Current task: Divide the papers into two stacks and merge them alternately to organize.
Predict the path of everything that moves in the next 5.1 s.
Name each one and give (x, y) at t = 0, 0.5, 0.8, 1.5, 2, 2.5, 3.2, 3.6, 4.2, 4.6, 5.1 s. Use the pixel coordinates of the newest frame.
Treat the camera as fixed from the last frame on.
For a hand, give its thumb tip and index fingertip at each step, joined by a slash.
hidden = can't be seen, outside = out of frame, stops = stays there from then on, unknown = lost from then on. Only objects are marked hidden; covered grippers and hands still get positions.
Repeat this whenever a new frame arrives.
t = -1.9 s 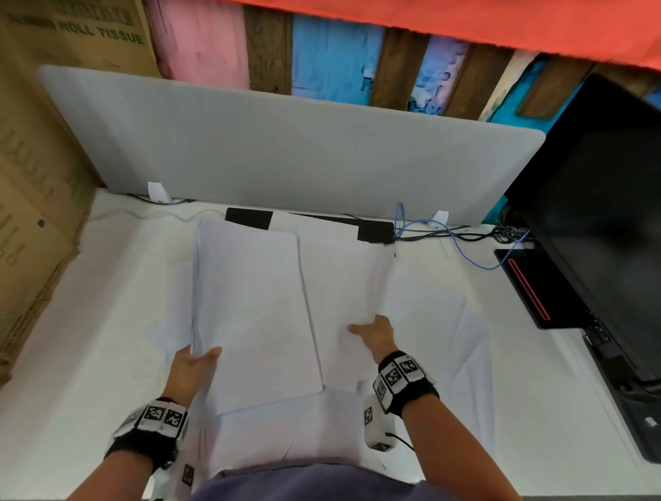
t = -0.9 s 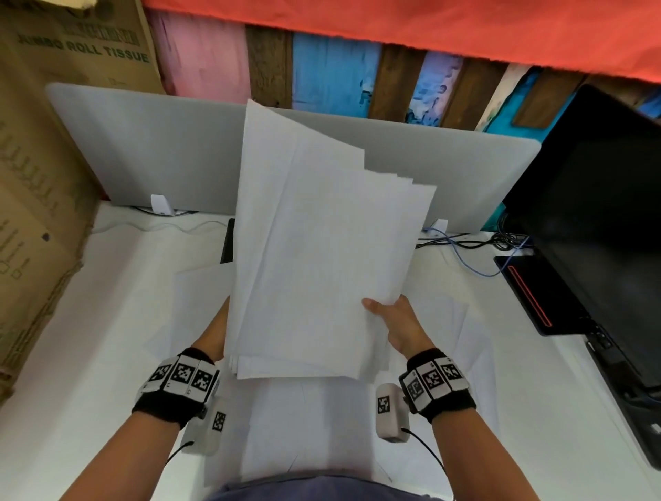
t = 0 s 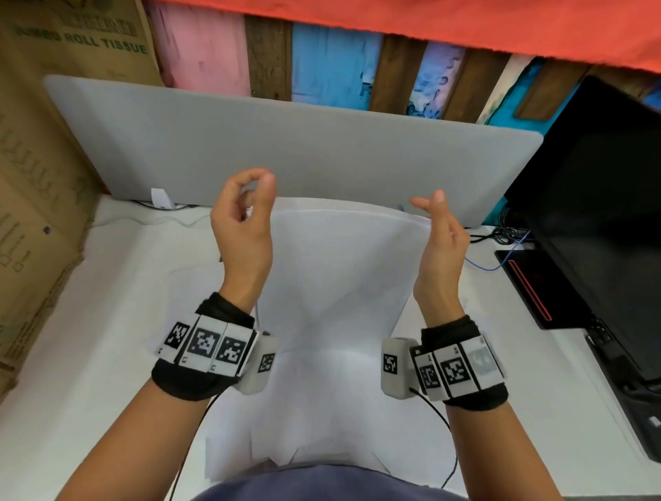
thick stack of white paper: (339, 274) (337, 280) (345, 272) (388, 253) (396, 266) (397, 265) (407, 269) (413, 272) (425, 277) (425, 276) (411, 281)
bunch of loose white sheets: hidden hidden (209, 319) (245, 329) (258, 320) (263, 322) (288, 322) (290, 322) (305, 307) (286, 295) (236, 218)
left hand: (270, 175)/(269, 173) (283, 236)/(258, 215) (301, 293)/(290, 275) (220, 342)/(169, 332) (245, 340)/(182, 333) (231, 332)/(193, 329) (244, 316)/(221, 290) (277, 332)/(258, 322) (295, 332)/(275, 322) (263, 323)/(250, 322) (200, 257)/(191, 254)
right hand: (429, 194)/(409, 203) (383, 249)/(393, 234) (371, 290)/(379, 274) (412, 278)/(414, 275) (419, 288)/(421, 285) (419, 287)/(423, 283) (428, 292)/(430, 289) (433, 296)/(434, 292) (444, 301)/(446, 299) (440, 301)/(444, 300) (446, 299)/(447, 298)

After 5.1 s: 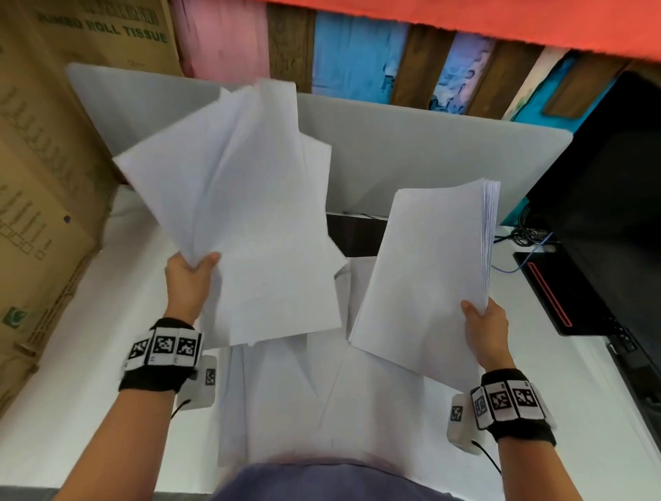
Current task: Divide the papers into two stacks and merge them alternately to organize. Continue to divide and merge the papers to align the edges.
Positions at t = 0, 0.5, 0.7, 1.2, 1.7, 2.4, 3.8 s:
thick stack of white paper: (429, 281) (375, 249) (365, 209) (362, 252) (364, 270) (355, 280) (305, 301)
left hand: (217, 251)/(208, 247) (321, 261)/(309, 236) (319, 252)/(302, 227) (300, 181)/(287, 163) (318, 180)/(280, 153) (308, 253)/(308, 232) (268, 345)/(265, 334)
right hand: (465, 301)/(465, 300) (454, 247)/(428, 251) (417, 261)/(430, 234) (458, 193)/(440, 189) (449, 199)/(462, 189) (400, 266)/(411, 248) (445, 349)/(469, 346)

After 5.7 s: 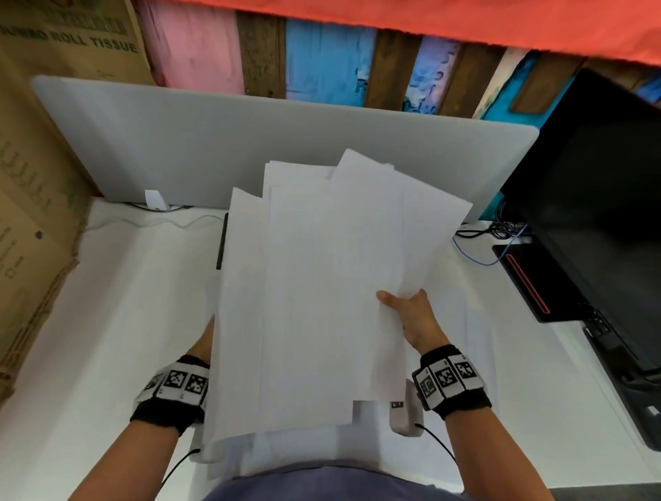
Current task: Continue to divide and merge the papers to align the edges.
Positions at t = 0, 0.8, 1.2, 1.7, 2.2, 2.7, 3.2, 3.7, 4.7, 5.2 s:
thick stack of white paper: (299, 300) (338, 263) (339, 273) (340, 256) (399, 250) (418, 256) (426, 259) (452, 265) (441, 265) (344, 229)
bunch of loose white sheets: hidden hidden hidden hidden (277, 330) (282, 335) (310, 330) (321, 315) (264, 233) hidden
left hand: (258, 302)/(273, 320) (291, 234)/(274, 225) (269, 195)/(261, 176) (294, 255)/(280, 238) (255, 344)/(213, 330) (269, 356)/(225, 342) (300, 345)/(267, 323) (305, 324)/(299, 317) (246, 295)/(238, 287) (307, 277)/(294, 254)
right hand: (376, 294)/(384, 285) (393, 232)/(396, 222) (417, 204)/(413, 196) (369, 259)/(380, 246) (423, 284)/(424, 282) (440, 290)/(441, 287) (447, 292)/(447, 289) (470, 299)/(470, 296) (462, 291)/(461, 287) (414, 254)/(416, 240)

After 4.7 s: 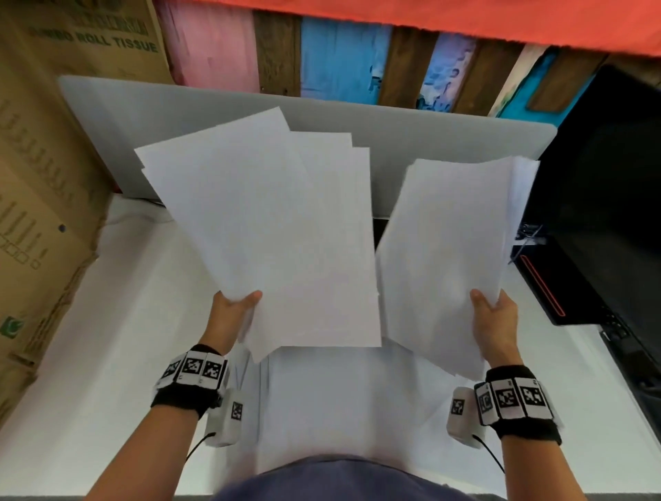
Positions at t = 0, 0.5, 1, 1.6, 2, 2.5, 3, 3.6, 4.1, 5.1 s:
thick stack of white paper: (454, 263) (357, 226) (350, 256) (364, 264) (357, 279) (352, 256) (349, 260) (346, 224) (339, 259) (354, 235)
left hand: (259, 290)/(251, 282) (319, 273)/(307, 250) (324, 270)/(290, 231) (268, 171)/(275, 174) (295, 206)/(273, 187) (293, 232)/(268, 210) (304, 276)/(285, 240) (303, 298)/(294, 282) (302, 282)/(298, 264) (310, 305)/(296, 278)
right hand: (475, 290)/(474, 286) (427, 251)/(429, 238) (385, 258)/(401, 241) (473, 173)/(451, 195) (436, 217)/(437, 201) (397, 250)/(415, 225) (388, 266)/(399, 254) (385, 264)/(385, 257) (376, 278)/(385, 264) (391, 265)/(394, 255)

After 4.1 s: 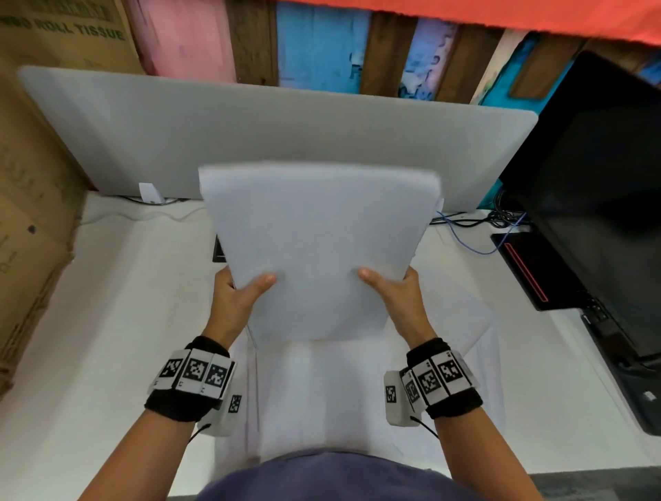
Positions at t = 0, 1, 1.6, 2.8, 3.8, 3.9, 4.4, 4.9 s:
thick stack of white paper: (320, 253) (335, 227) (309, 236) (290, 298) stops
bunch of loose white sheets: hidden hidden (444, 318) (418, 307) (412, 318) (412, 318) (399, 312) (376, 288)
left hand: (280, 278)/(278, 259) (291, 300)/(278, 274) (287, 305)/(284, 292) (257, 348)/(256, 340) stops
right hand: (359, 271)/(367, 256) (374, 257)/(377, 247) (373, 271)/(375, 256) (453, 328)/(462, 324) (464, 329)/(456, 323) (450, 329)/(457, 325) (417, 334)/(454, 320) (361, 348)/(365, 342)

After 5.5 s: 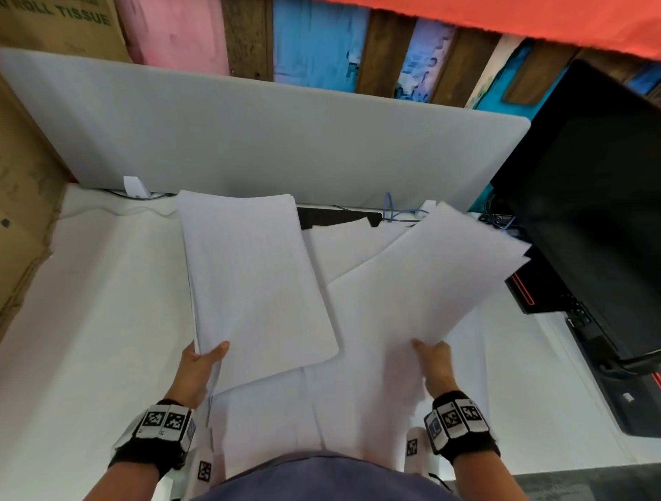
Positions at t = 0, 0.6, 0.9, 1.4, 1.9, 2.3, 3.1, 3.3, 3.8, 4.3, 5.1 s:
thick stack of white paper: (255, 289) (239, 289) (233, 291) (251, 291) (277, 297) (309, 281) (341, 225) (340, 231) (352, 251) (357, 262) (338, 274)
bunch of loose white sheets: (413, 294) (369, 301) (409, 279) (417, 269) (298, 297) hidden hidden hidden hidden hidden hidden
left hand: (228, 343)/(228, 333) (215, 343)/(213, 336) (210, 343)/(208, 336) (224, 340)/(224, 328) (203, 364)/(199, 349) (173, 283)/(236, 276) (281, 277)/(279, 251) (279, 286)/(276, 255) (301, 268)/(293, 219) (246, 180)/(273, 182) (309, 274)/(294, 252)
right hand: (411, 344)/(415, 341) (383, 334)/(387, 329) (426, 323)/(429, 317) (436, 311)/(441, 305) (348, 308)/(347, 299) (366, 300)/(369, 297) (376, 290)/(387, 269) (380, 300)/(391, 270) (395, 281)/(406, 237) (508, 173)/(445, 181) (373, 286)/(380, 274)

